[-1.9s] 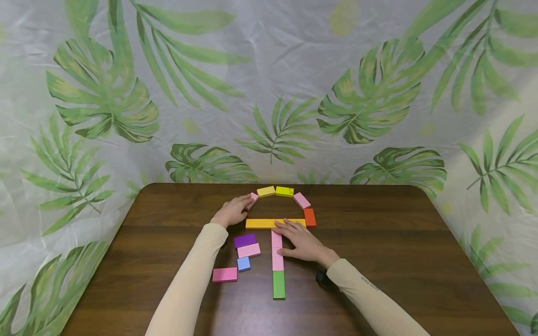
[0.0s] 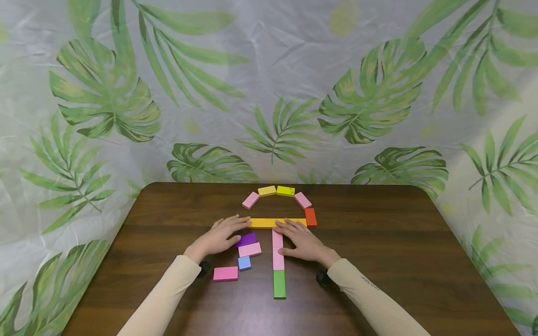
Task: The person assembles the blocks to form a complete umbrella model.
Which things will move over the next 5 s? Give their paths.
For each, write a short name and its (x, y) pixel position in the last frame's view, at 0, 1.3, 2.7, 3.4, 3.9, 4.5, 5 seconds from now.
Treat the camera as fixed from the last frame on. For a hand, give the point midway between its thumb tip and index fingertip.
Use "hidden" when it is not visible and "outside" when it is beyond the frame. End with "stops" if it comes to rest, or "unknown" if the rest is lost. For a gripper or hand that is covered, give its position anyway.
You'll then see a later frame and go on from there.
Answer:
purple block: (247, 239) (232, 233) (243, 217) stops
left hand: (250, 229) (234, 237) (246, 223) (247, 222) (247, 223) (246, 225) (244, 229)

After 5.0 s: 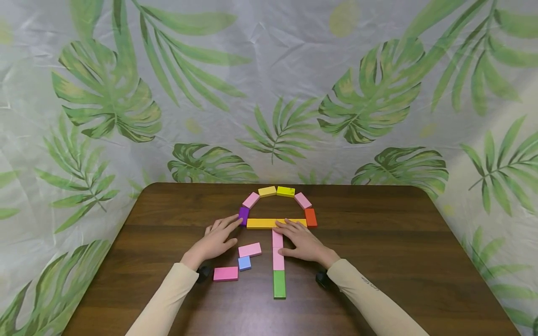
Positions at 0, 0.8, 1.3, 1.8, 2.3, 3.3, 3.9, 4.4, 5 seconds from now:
bright pink block: (226, 273) (226, 273) (227, 277) (235, 291) (242, 300) (266, 319) (268, 317) stops
left hand: (244, 229) (239, 259) (234, 280) (242, 291) (249, 300) (271, 317) (274, 315) (274, 314) (272, 311)

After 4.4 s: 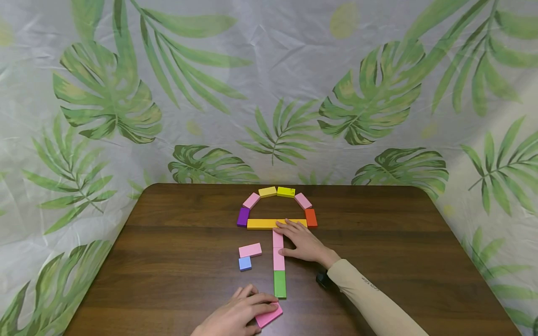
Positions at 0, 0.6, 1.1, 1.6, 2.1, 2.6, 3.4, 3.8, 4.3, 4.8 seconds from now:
light pink block: (250, 250) (250, 250) (250, 250) (250, 250) (250, 250) (242, 248) (238, 253) (232, 265) (232, 270) (229, 277)
left hand: (274, 314) (272, 312) (272, 310) (265, 294) (253, 265) (245, 261) (244, 257) (242, 261) (241, 268) (239, 276)

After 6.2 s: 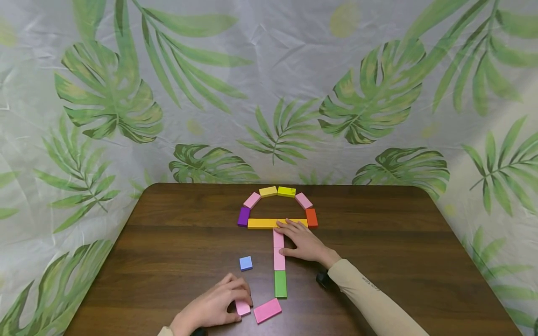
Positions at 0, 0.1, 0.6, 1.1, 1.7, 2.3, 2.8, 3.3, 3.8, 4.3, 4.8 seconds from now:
left hand: (250, 309) (250, 311) (254, 312) (258, 310) (259, 309) (260, 309) (255, 310) (254, 309) (255, 308) (250, 274) (253, 265)

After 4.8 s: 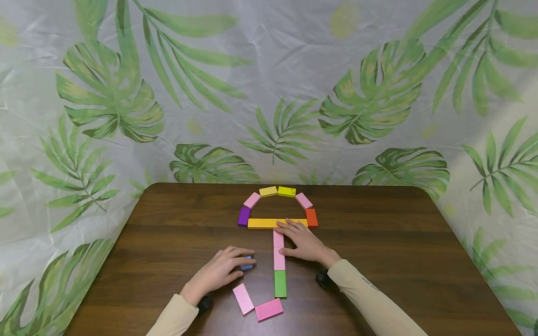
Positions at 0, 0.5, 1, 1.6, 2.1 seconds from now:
small blue block: (246, 264) (244, 267) (239, 276) (237, 279) (237, 280)
left hand: (254, 265) (250, 268) (245, 275) (244, 280) (243, 281)

